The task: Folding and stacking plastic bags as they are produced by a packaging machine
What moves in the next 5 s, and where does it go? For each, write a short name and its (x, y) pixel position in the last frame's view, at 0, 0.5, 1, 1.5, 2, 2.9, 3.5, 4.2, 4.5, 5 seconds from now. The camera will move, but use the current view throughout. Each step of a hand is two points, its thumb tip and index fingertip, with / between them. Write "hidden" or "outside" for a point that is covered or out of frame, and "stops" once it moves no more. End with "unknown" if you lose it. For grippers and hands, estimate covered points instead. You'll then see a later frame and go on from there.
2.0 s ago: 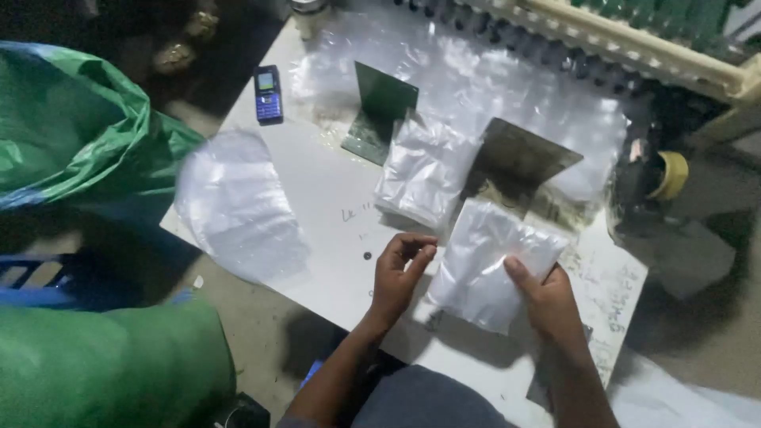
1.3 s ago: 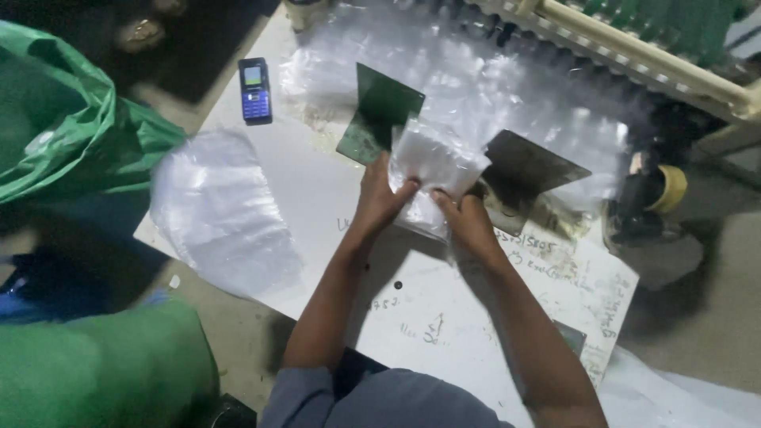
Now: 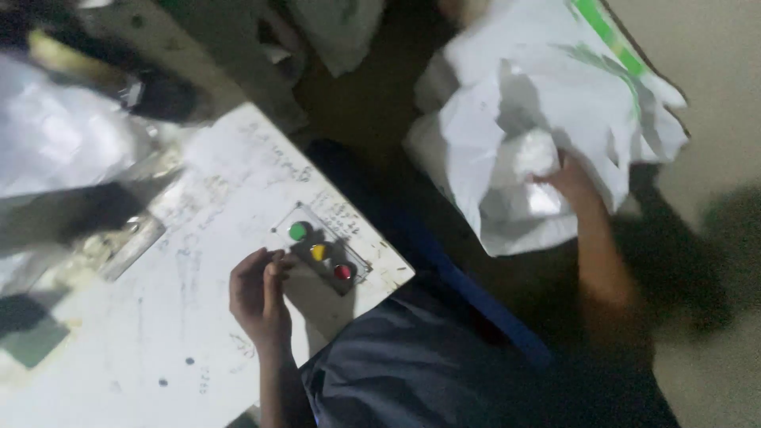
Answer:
stack of clear plastic bags: (59, 131) (59, 131) (59, 131) (59, 131) (16, 129) (77, 309) (270, 402) (174, 368) (177, 426) (202, 355)
stack of clear plastic bags: outside outside outside outside outside (144, 327) (131, 331) stops
left hand: (272, 266)/(263, 254) (231, 294)/(234, 285) (199, 335)/(200, 326) outside outside (86, 380)/(32, 413) outside outside/(150, 397) outside/(166, 421) outside
right hand: (527, 179)/(540, 151) (489, 136)/(498, 127) (248, 355)/(259, 337) (106, 143)/(160, 119) (51, 118)/(82, 115) (98, 310)/(108, 285) (283, 354)/(275, 337) (247, 335)/(262, 344) (212, 426)/(190, 344) (213, 371)/(220, 329)

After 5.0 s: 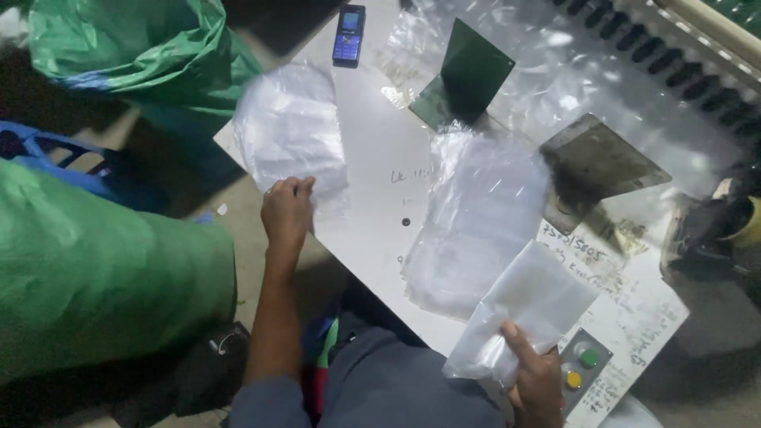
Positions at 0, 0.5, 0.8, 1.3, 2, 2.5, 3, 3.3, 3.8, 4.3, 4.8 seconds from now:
stack of clear plastic bags: (523, 315) (527, 317) (521, 313) (505, 318) (479, 304) (511, 298) (521, 328) (503, 328) hidden hidden hidden
stack of clear plastic bags: (478, 220) (478, 220) (478, 220) (478, 220) (478, 220) (478, 220) (478, 220) (478, 220) (506, 260) (488, 341) (477, 341)
single clear plastic bag: (295, 143) (307, 148) (317, 154) (362, 198) (456, 272) (498, 288) (504, 328) (503, 328) hidden hidden hidden
left hand: (311, 179)/(307, 190) (332, 181)/(339, 183) (347, 189)/(344, 194) (408, 221)/(407, 221) (503, 290)/(496, 296) (518, 317)/(516, 313) (505, 328)/(530, 312) (441, 219)/(417, 199) (476, 318)/(471, 301) (460, 352)/(419, 348) (459, 320)/(454, 291)
right hand: (511, 327)/(524, 314) (510, 325)/(530, 317) (503, 326)/(520, 316) (487, 328)/(501, 317) (484, 350)/(486, 303) (509, 336)/(497, 313) (544, 344)/(548, 325) (581, 299)/(593, 289) (627, 362)/(588, 273) (532, 357)/(524, 324) (498, 376)/(501, 353)

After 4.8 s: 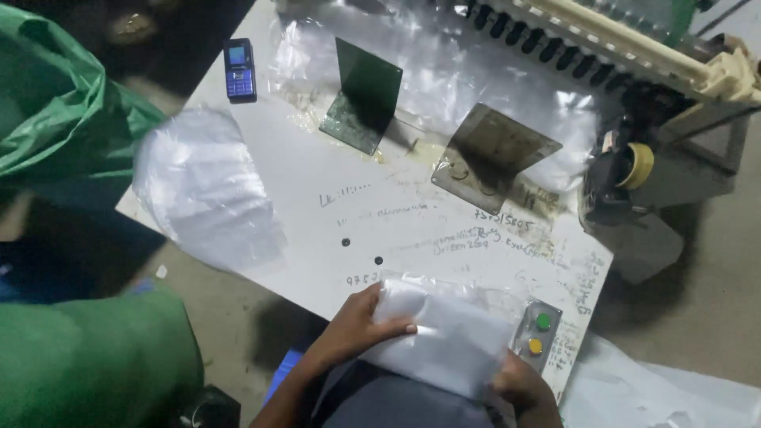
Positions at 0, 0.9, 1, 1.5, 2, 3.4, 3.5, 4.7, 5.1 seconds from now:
stack of clear plastic bags: hidden (465, 291) (450, 284) (441, 262) (457, 256) (458, 270) (444, 277) (467, 295) (429, 315)
stack of clear plastic bags: (442, 335) (565, 268) (578, 259) (453, 251) (459, 251) (461, 267) (447, 273) (466, 290) (428, 311)
single clear plastic bag: hidden (465, 291) (450, 284) (441, 259) (457, 256) (458, 270) (444, 277) (467, 295) (429, 315)
single clear plastic bag: hidden hidden hidden hidden hidden hidden hidden (225, 218) (388, 297)
left hand: (417, 325)/(406, 296) (430, 301)/(423, 298) (426, 300)/(427, 300) (442, 267)/(440, 236) (454, 205)/(454, 189) (436, 263)/(429, 223) (426, 274)/(394, 220) (262, 227)/(268, 229) (389, 262)/(399, 277)
right hand: (472, 358)/(470, 336) (541, 296)/(561, 288) (552, 290)/(577, 279) (465, 272)/(484, 248) (564, 216)/(569, 193) (449, 272)/(476, 273) (455, 284)/(474, 287) (532, 348)/(511, 328) (421, 316)/(417, 281)

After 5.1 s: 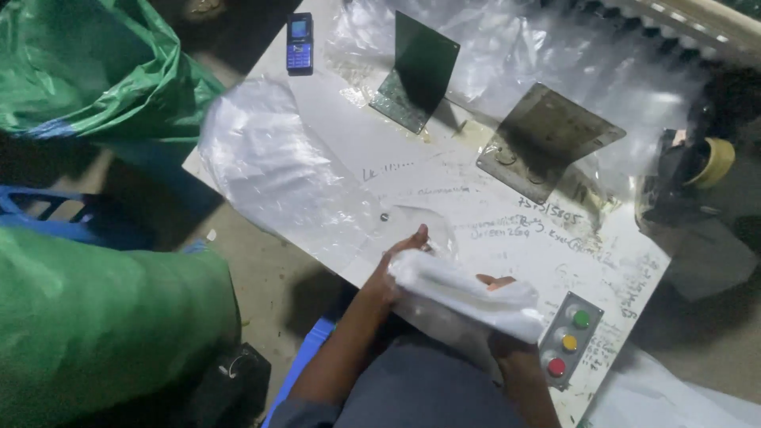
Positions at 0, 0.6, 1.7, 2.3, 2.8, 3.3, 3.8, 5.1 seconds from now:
stack of clear plastic bags: (466, 297) (459, 245) (487, 277) (500, 299) (501, 322) (522, 319) (535, 271) (474, 182)
stack of clear plastic bags: (466, 294) (459, 243) (487, 277) (500, 299) (501, 322) (522, 319) (535, 271) (474, 182)
single clear plastic bag: (428, 273) (454, 238) (488, 277) (501, 299) (502, 322) (523, 319) (536, 272) (475, 182)
left hand: (433, 241)/(442, 257) (508, 288)/(510, 280) (488, 248)/(503, 223) (491, 260)/(488, 254) (494, 274)/(494, 271) (504, 277)/(493, 271) (519, 288)/(514, 291) (463, 159)/(428, 122)
right hand: (458, 298)/(457, 265) (488, 327)/(510, 299) (485, 280)/(509, 252) (479, 302)/(515, 271) (509, 289)/(515, 281) (552, 277)/(542, 262) (730, 188)/(744, 227) outside

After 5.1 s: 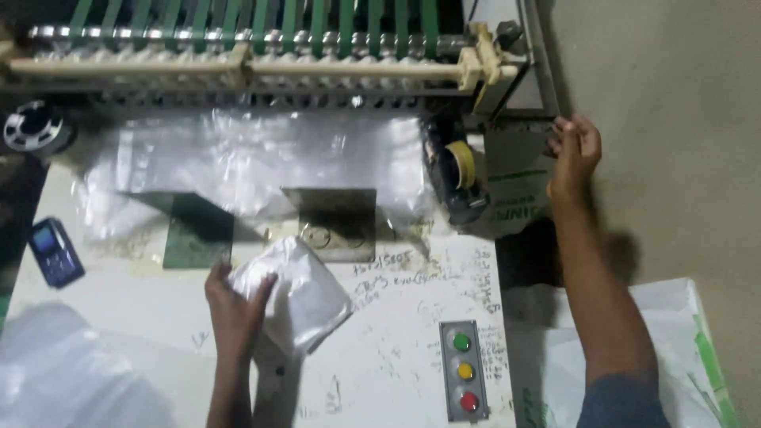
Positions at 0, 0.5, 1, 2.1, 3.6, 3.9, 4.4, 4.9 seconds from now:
stack of clear plastic bags: (291, 295) (299, 258) (299, 265) (256, 293) (256, 293) hidden hidden hidden
stack of clear plastic bags: (291, 295) (299, 258) (299, 265) (256, 293) (256, 293) hidden hidden hidden
single clear plastic bag: (291, 295) (299, 258) (299, 265) (256, 293) (256, 293) hidden hidden hidden
stack of clear plastic bags: (345, 160) (345, 160) (345, 160) (345, 160) (455, 157) (441, 243) outside outside
stack of clear plastic bags: (172, 160) (172, 160) (172, 160) (172, 160) (46, 217) (307, 342) (273, 334) (273, 334)
left hand: (274, 276)/(224, 260) (282, 252)/(238, 242) (283, 255)/(240, 244) (161, 377)/(147, 365) (62, 252)/(78, 264) (278, 339)/(282, 324) outside outside

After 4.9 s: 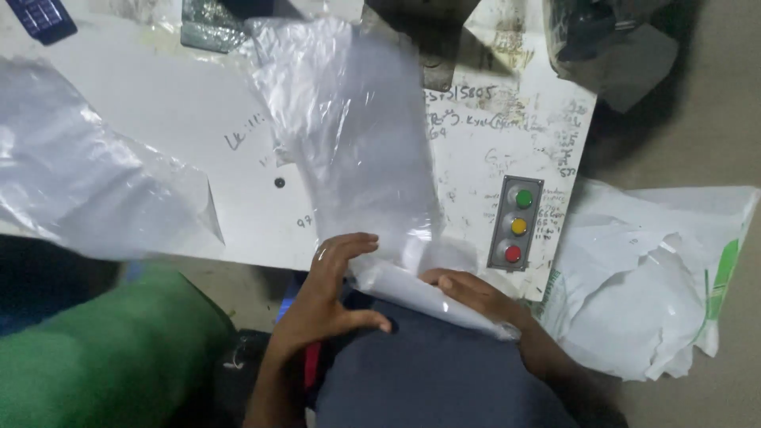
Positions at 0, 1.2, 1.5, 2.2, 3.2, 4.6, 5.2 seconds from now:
stack of clear plastic bags: (434, 291) (475, 187) (458, 196) (436, 217) (435, 234) (418, 216) hidden
stack of clear plastic bags: (357, 143) (357, 143) (357, 143) (357, 143) (357, 143) (423, 280) (437, 210)
single clear plastic bag: hidden (88, 190) (97, 187) (348, 244) (447, 247) (416, 212) hidden
left hand: (388, 324)/(381, 266) (237, 213)/(226, 223) (209, 204)/(186, 212) (342, 192)/(351, 208) (445, 263)/(443, 255) (394, 292)/(368, 312) (386, 225)/(350, 194)
right hand: (441, 273)/(410, 283) (461, 209)/(483, 169) (439, 216)/(471, 178) (418, 229)/(435, 201) (480, 228)/(488, 197) (452, 300)/(424, 262) (462, 224)/(469, 205)

